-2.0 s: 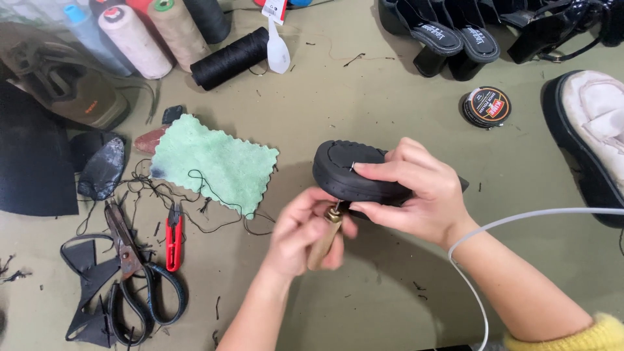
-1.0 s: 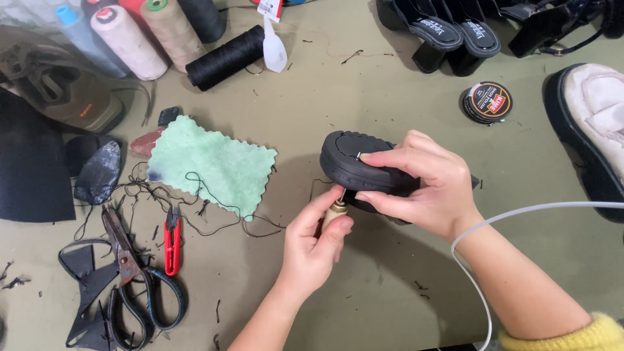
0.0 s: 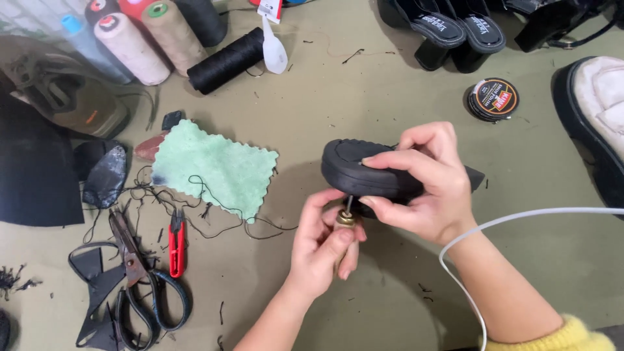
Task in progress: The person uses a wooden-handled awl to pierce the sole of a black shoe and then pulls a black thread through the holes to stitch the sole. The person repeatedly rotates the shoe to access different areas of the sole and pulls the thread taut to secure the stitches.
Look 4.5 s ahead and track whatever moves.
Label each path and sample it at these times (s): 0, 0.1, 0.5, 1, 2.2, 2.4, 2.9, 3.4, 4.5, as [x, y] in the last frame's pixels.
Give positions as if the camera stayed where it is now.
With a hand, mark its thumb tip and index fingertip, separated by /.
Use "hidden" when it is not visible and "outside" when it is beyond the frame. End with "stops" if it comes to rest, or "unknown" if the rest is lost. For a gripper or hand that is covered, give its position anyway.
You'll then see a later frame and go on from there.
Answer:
black sandal with thick sole: [385, 177] [381, 174] [369, 175] [373, 171] [396, 149] [396, 158] [397, 165] [400, 157] [393, 169]
wooden-handled awl: [343, 224] [336, 218] [334, 216] [338, 215] [340, 236] [336, 229] [340, 226] [353, 234] [335, 210]
black stitching thread: [283, 228] [283, 228] [283, 228] [283, 228] [283, 228] [283, 228] [283, 228] [283, 228] [353, 190]
left hand: [346, 229]/[344, 197] [344, 225]/[341, 197] [339, 220]/[330, 191] [341, 225]/[336, 185] [352, 238]/[327, 172] [348, 228]/[317, 168] [353, 226]/[314, 169] [363, 238]/[357, 212] [343, 213]/[342, 207]
right hand: [364, 192]/[371, 160] [359, 187]/[361, 161] [334, 201]/[345, 157] [350, 183]/[358, 150] [383, 149]/[402, 111] [387, 169]/[404, 127] [391, 180]/[406, 138] [388, 167]/[410, 131] [376, 181]/[392, 143]

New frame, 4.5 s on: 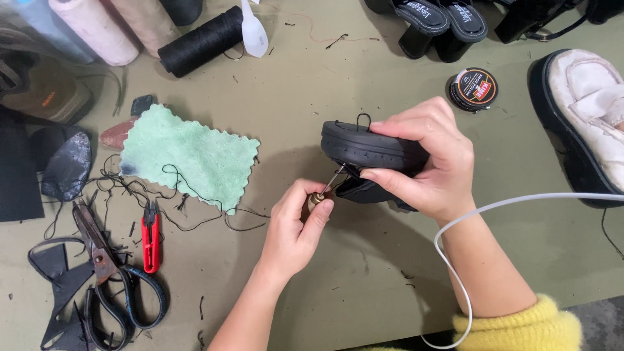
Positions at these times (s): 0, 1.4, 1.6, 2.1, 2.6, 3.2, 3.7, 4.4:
black sandal with thick sole: [378, 156] [383, 153] [379, 155] [382, 153] [382, 153] [429, 126] [447, 128] [338, 193]
wooden-handled awl: [318, 199] [319, 202] [319, 200] [323, 204] [325, 210] [207, 293] [138, 246] [276, 144]
black stitching thread: [336, 178] [339, 176] [340, 176] [349, 179] [356, 181] [317, 200] [290, 182] [384, 187]
left hand: [327, 202]/[325, 196] [326, 205]/[324, 197] [327, 202]/[325, 196] [329, 207]/[330, 201] [331, 213]/[332, 206] [236, 282]/[248, 262] [112, 229]/[100, 191] [287, 147]/[325, 126]
right hand: [361, 168]/[378, 129] [370, 165]/[387, 127] [366, 168]/[382, 131] [369, 166]/[386, 127] [370, 165]/[386, 127] [452, 124]/[486, 81] [479, 146]/[525, 107] [395, 226]/[372, 195]

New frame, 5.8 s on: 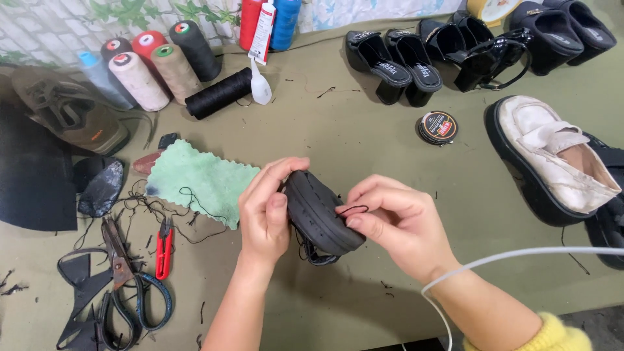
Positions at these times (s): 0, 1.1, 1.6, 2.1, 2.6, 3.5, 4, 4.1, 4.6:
black sandal with thick sole: [320, 214] [310, 219] [317, 230] [313, 228] [309, 228] [315, 219] [320, 221] [316, 226] [324, 203]
wooden-handled awl: hidden [266, 211] [266, 220] [263, 220] [259, 221] [255, 218] [265, 212] [270, 212] [281, 257]
black stitching thread: [353, 209] [353, 209] [358, 211] [354, 208] [342, 195] [433, 221] [369, 243] [369, 243] [300, 234]
left hand: [276, 193]/[304, 169] [269, 235]/[291, 178] [296, 261]/[305, 202] [287, 261]/[301, 203] [282, 263]/[296, 205] [276, 261]/[292, 201] [287, 255]/[304, 196] [290, 255]/[309, 194] [309, 246]/[305, 217]
right hand: [349, 218]/[345, 220] [342, 221]/[337, 227] [353, 200]/[355, 219] [355, 191]/[360, 211] [347, 174]/[352, 192] [547, 206]/[547, 164] [365, 309]/[331, 173] [318, 315]/[311, 175] [313, 246]/[345, 157]

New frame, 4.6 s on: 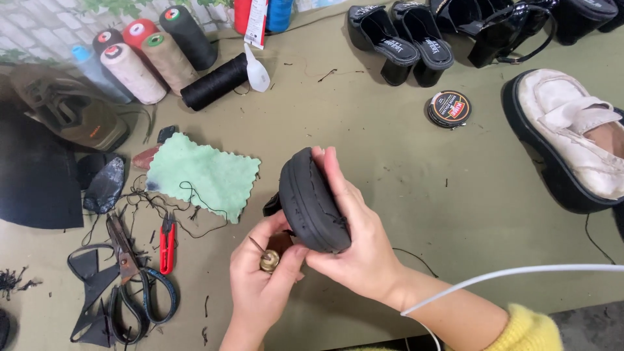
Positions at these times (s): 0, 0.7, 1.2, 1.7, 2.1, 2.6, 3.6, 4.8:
black sandal with thick sole: [310, 203] [306, 197] [299, 197] [313, 185] [329, 177] [336, 170] [335, 164] [323, 157]
wooden-handled awl: [269, 259] [227, 262] [221, 262] [249, 202] [263, 176] [271, 168] [271, 162] [262, 175]
black stitching thread: [291, 234] [265, 233] [247, 244] [222, 155] [245, 124] [253, 116] [253, 111] [250, 119]
left hand: [299, 247]/[295, 216] [232, 241]/[249, 234] [231, 251]/[229, 263] [229, 158]/[216, 169] [249, 127]/[239, 133] [260, 122]/[248, 127] [264, 122]/[247, 122] [255, 126]/[243, 129]
right hand: [301, 248]/[330, 153] [309, 241]/[326, 153] [298, 239]/[310, 154] [327, 191]/[317, 108] [322, 165]/[306, 125] [326, 154]/[321, 114] [318, 167]/[335, 110] [378, 188]/[375, 208]

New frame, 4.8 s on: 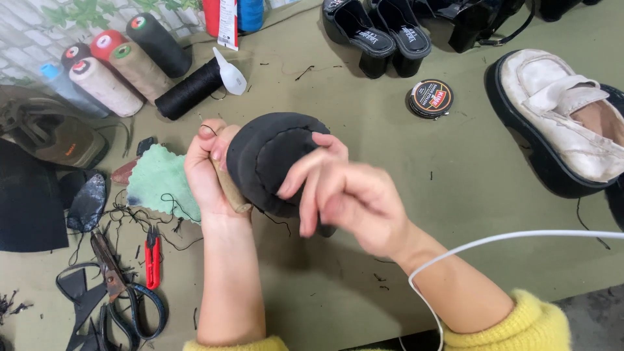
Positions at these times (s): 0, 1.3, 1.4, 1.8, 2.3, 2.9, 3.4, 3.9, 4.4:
black sandal with thick sole: [281, 166] [298, 182] [320, 205] [365, 244] [335, 172] [325, 191] [327, 194] [328, 194] [332, 192]
wooden-handled awl: [229, 185] [236, 185] [254, 202] [249, 227] [235, 202] [288, 210] [281, 219] [272, 217] [288, 212]
black stitching thread: [208, 130] [215, 133] [237, 144] [282, 208] stops
left hand: [217, 135]/[204, 140] [231, 145]/[217, 140] [251, 154]/[245, 153] [250, 194]/[268, 186] [240, 206]/[231, 175] [300, 220]/[295, 184] [294, 221]/[295, 186] [269, 226]/[294, 179] [301, 209]/[304, 177]
right hand: [323, 202]/[327, 221] [271, 164]/[279, 130] [282, 170]/[290, 147] [333, 212]/[336, 186] [329, 157]/[314, 126] [308, 174]/[293, 141] [311, 179]/[297, 144] [312, 177]/[297, 141] [319, 173]/[309, 136]

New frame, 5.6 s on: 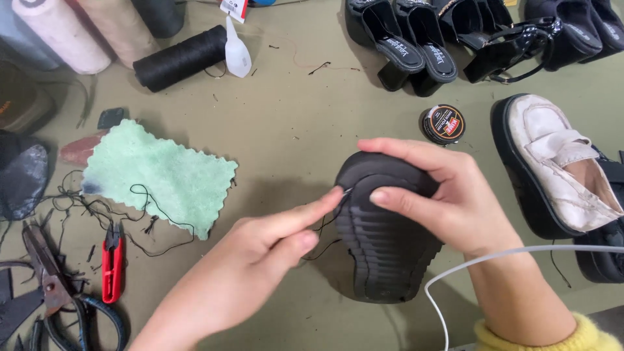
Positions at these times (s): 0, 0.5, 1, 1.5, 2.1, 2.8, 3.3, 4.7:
black sandal with thick sole: [388, 227] [396, 228] [397, 232] [400, 231] [397, 233] stops
wooden-handled awl: [297, 232] [310, 234] [305, 229] [321, 227] [300, 232] [294, 236] [298, 239] [310, 237]
left hand: [308, 234]/[339, 193] [317, 238]/[340, 197] [305, 232]/[348, 194] [309, 235]/[355, 186] [312, 236]/[337, 189] [283, 240]/[328, 207] [279, 246]/[334, 212] [324, 249]/[346, 204]
right hand: [376, 197]/[364, 149] [387, 200]/[375, 150] [384, 204]/[372, 152] [389, 202]/[384, 148] [385, 201]/[374, 151] [383, 205]/[367, 156] [381, 210]/[365, 160] [387, 206]/[375, 156]

